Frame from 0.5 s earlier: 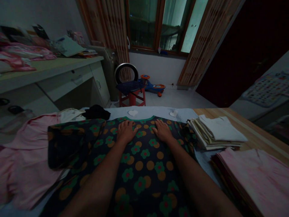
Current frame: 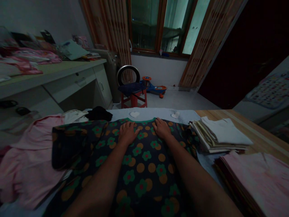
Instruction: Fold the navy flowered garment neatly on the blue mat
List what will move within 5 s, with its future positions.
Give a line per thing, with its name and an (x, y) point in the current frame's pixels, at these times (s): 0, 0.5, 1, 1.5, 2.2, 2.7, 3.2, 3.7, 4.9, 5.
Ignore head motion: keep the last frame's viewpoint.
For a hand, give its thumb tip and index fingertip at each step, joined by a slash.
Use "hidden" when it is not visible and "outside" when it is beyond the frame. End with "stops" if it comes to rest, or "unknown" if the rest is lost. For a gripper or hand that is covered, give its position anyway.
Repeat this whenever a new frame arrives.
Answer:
navy flowered garment: (134, 164) (134, 164) (134, 164) (134, 164) (134, 164) (134, 164) (134, 164) (134, 164) (126, 167) (126, 168)
left hand: (138, 129)/(135, 124) (139, 129)/(135, 122) (139, 129)/(134, 123) (152, 147)/(151, 139) (162, 167)/(161, 156) (165, 196)/(162, 174) (159, 194)/(158, 176) (157, 198)/(155, 176) (208, 187)/(212, 185) (207, 187)/(212, 187)
right hand: (153, 124)/(155, 120) (154, 129)/(156, 124) (167, 140)/(168, 132) (168, 148)/(168, 138) (172, 156)/(174, 144) (177, 177)/(177, 160) (185, 172)/(185, 158) (190, 186)/(187, 170) outside/(220, 204) outside/(224, 203)

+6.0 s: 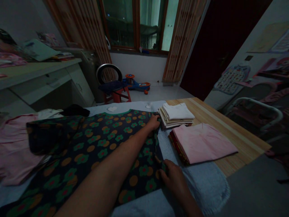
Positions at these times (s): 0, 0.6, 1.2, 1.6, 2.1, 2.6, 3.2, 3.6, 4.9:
navy flowered garment: (102, 152) (100, 153) (100, 154) (97, 154) (99, 154) (97, 155) stops
left hand: (159, 123)/(162, 118) (143, 115)/(144, 110) (134, 122)/(130, 117) (133, 122)/(135, 116) (126, 132)/(126, 125) (138, 157)/(138, 147) (133, 160)/(137, 155) (126, 197)/(140, 184) (130, 197)/(137, 195)
right hand: (163, 170)/(161, 169) (151, 172)/(150, 171) (144, 185)/(141, 183) (145, 180)/(143, 178) (132, 198)/(133, 188) (152, 192)/(147, 185) (158, 189)/(151, 191) (158, 187)/(153, 185) (158, 179)/(152, 178)

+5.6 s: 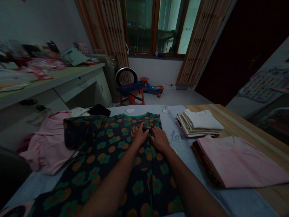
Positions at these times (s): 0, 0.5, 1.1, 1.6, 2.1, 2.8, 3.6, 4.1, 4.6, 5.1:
navy flowered garment: (122, 156) (121, 153) (120, 150) (120, 150) (120, 150) (120, 151) (118, 156) (118, 156) (118, 159) (118, 160)
left hand: (147, 130)/(144, 124) (148, 129)/(147, 124) (146, 128)/(146, 121) (143, 130)/(141, 120) (144, 130)/(142, 120) (143, 128)/(138, 121) (139, 127)/(136, 120) (149, 146)/(155, 143) (150, 144)/(154, 139) (149, 143)/(154, 139)
right hand: (152, 137)/(152, 129) (161, 122)/(157, 121) (159, 117)/(158, 115) (158, 116)/(156, 115) (157, 115)/(157, 115) (158, 115)/(158, 113) (157, 138)/(154, 132) (158, 157)/(155, 154) (161, 183)/(155, 169) (164, 206)/(154, 191)

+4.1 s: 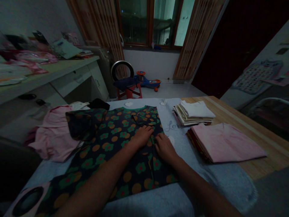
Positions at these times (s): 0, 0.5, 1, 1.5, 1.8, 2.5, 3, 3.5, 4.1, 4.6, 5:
left hand: (149, 134)/(154, 133) (149, 133)/(153, 129) (148, 132)/(153, 129) (147, 134)/(152, 130) (140, 125)/(140, 123) (144, 123)/(145, 121) (144, 125)/(145, 121) (141, 124)/(144, 121) (143, 122)/(145, 118) (149, 128)/(148, 128) (148, 129)/(148, 130)
right hand: (157, 144)/(154, 141) (160, 164)/(155, 153) (163, 180)/(154, 170) (158, 146)/(156, 136) (158, 132)/(156, 134) (151, 120)/(149, 120) (150, 119)/(149, 120) (150, 123)/(151, 125) (148, 128)/(150, 127) (151, 123)/(151, 124) (152, 125)/(150, 125)

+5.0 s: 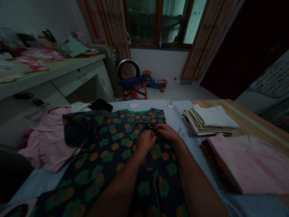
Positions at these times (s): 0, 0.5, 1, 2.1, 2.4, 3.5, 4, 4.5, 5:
left hand: (154, 137)/(154, 137) (154, 137)/(156, 130) (152, 136)/(154, 131) (151, 136)/(150, 140) (152, 140)/(149, 143) (139, 124)/(137, 123) (136, 117)/(138, 115) (145, 125)/(142, 129) (143, 134)/(143, 130)
right hand: (158, 132)/(156, 132) (156, 133)/(155, 132) (156, 132)/(155, 132) (154, 131)/(154, 130) (155, 129)/(154, 129) (148, 135)/(149, 124) (151, 130)/(148, 125) (149, 135)/(149, 124) (151, 131)/(150, 124)

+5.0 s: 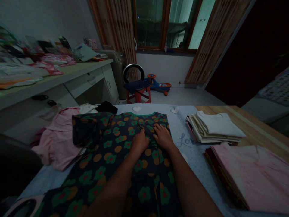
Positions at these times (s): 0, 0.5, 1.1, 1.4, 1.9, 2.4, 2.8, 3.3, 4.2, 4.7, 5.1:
left hand: (145, 138)/(146, 133) (146, 131)/(142, 132) (144, 130)/(141, 124) (143, 126)/(137, 123) (142, 124)/(141, 124) (144, 123)/(143, 118) (143, 124)/(147, 121) (145, 126)/(145, 116) (152, 142)/(155, 144) (154, 145)/(155, 146) (155, 147)/(157, 148)
right hand: (154, 135)/(153, 128) (157, 123)/(154, 123) (154, 125)/(154, 120) (158, 122)/(155, 119) (154, 125)/(151, 120) (153, 125)/(151, 119) (156, 123)/(153, 119) (153, 123)/(152, 120) stops

